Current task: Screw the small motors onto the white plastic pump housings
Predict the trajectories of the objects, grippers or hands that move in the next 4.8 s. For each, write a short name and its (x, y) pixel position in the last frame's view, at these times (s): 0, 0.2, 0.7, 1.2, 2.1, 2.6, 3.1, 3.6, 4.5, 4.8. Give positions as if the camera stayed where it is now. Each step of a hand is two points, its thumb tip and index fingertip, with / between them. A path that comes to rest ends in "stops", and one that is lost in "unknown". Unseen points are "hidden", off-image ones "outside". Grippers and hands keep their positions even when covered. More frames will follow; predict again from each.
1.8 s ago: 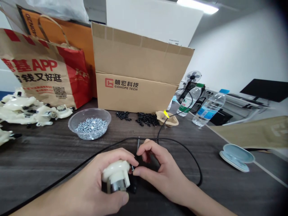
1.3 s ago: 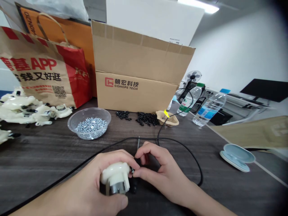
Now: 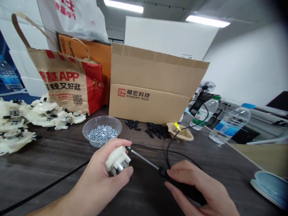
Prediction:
white pump housing with motor: (118, 161) (118, 161) (118, 161) (119, 163) (119, 163) (119, 164) (119, 166) stops
black-handled screwdriver: (165, 173) (165, 172) (163, 171) (163, 173) (162, 169) (164, 174) (164, 176) (166, 179) (168, 179) (166, 178)
left hand: (130, 165)/(132, 146) (131, 166)/(132, 146) (131, 166)/(131, 146) (128, 165)/(131, 145) (129, 167)/(132, 147) (128, 168)/(132, 148) (130, 170)/(133, 150) (129, 170)/(132, 150) (131, 171)/(132, 150) (133, 169)/(131, 149)
right hand: (172, 180)/(168, 180) (171, 176)/(168, 175) (169, 177)/(166, 172) (168, 180)/(164, 173) (169, 178)/(164, 171) (173, 181)/(164, 177) (174, 181)/(164, 179) (171, 181)/(160, 175) (173, 184)/(163, 183) (170, 186)/(164, 181)

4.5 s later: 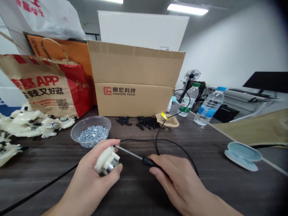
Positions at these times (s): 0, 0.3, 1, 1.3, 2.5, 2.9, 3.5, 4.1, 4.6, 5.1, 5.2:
black-handled screwdriver: (148, 161) (146, 161) (146, 164) (146, 161) (147, 166) (147, 170) (147, 169) (145, 167) (151, 170) (147, 165) (147, 164)
small black plastic clip: (115, 147) (114, 147) (115, 148) (114, 146) (115, 148) (115, 149) (116, 150) (115, 147) (117, 142) stops
left hand: (119, 162)/(119, 144) (121, 160)/(119, 143) (118, 161)/(119, 144) (120, 160)/(118, 143) (119, 163)/(118, 143) (119, 162)/(121, 144) (121, 165)/(121, 145) (121, 162)/(118, 142) (116, 163)/(123, 147) (118, 159)/(119, 136) (118, 160)/(118, 137)
right hand: (155, 165)/(148, 166) (154, 168)/(149, 165) (151, 164)/(151, 177) (150, 168)/(147, 165) (153, 174)/(149, 180) (147, 159)/(148, 186) (155, 177)/(147, 177) (154, 178)/(145, 174) (152, 159)/(153, 183) (147, 163)/(148, 172) (149, 168)/(149, 168)

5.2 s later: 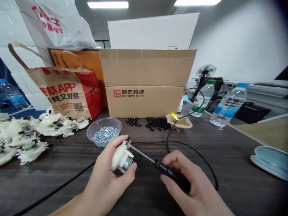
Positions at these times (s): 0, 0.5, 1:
black-handled screwdriver: (159, 166) (161, 170) (160, 158)
right hand: (162, 169)/(162, 170) (165, 170)/(162, 178) (160, 156)/(160, 175)

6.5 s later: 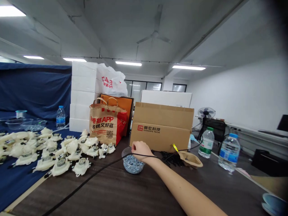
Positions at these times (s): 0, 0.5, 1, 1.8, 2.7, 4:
white pump housing with motor: hidden hidden outside (166, 181) (161, 187) (170, 191)
right hand: (130, 151)/(132, 147) (161, 180)/(163, 181) (160, 194)/(160, 194) (169, 185)/(169, 183) (164, 163)/(165, 160) (182, 206)/(181, 200)

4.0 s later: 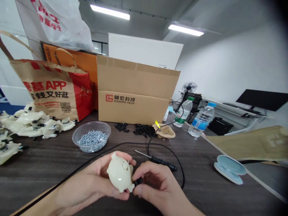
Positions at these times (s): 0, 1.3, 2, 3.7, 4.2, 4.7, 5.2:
white pump housing with motor: (120, 173) (117, 177) (117, 184) (111, 154) (109, 161) (108, 170) (109, 179)
small black plastic clip: (138, 181) (141, 171) (132, 177) hidden hidden hidden (123, 173)
left hand: (122, 201)/(131, 162) (129, 168)/(127, 170) (129, 176)/(131, 168) (114, 145)/(124, 145) (106, 157)/(123, 157) (116, 166)/(124, 161) (120, 172)/(125, 170)
right hand: (131, 191)/(132, 183) (139, 173)/(139, 170) (137, 176)/(134, 180) unknown

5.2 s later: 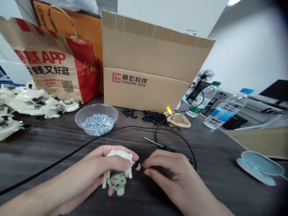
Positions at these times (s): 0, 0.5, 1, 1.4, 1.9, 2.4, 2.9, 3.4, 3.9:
white pump housing with motor: (118, 170) (124, 178) (123, 181) (121, 174) (122, 178) (123, 180) (124, 183) (124, 180) (124, 179)
small black plastic clip: (136, 164) (142, 170) (142, 172) (140, 167) (143, 170) (143, 169) (146, 174) (144, 170) (144, 167)
small silver screw: hidden (146, 170) (145, 172) (144, 173) (143, 176) (142, 176) (142, 182) (144, 176) (144, 173)
left hand: (133, 163)/(138, 160) (139, 173)/(141, 160) (135, 178)/(138, 163) (135, 168)/(138, 157) (136, 177)/(140, 162) (139, 184)/(140, 156) (142, 197)/(139, 158) (141, 186)/(138, 156) (143, 182)/(139, 164)
right hand: (146, 167)/(138, 173) (143, 169)/(143, 174) (143, 175)/(145, 184) (148, 172)/(145, 180) (147, 175)/(142, 186) (145, 176)/(144, 169) (139, 187)/(138, 173) (146, 175)/(145, 171) (148, 171)/(145, 167)

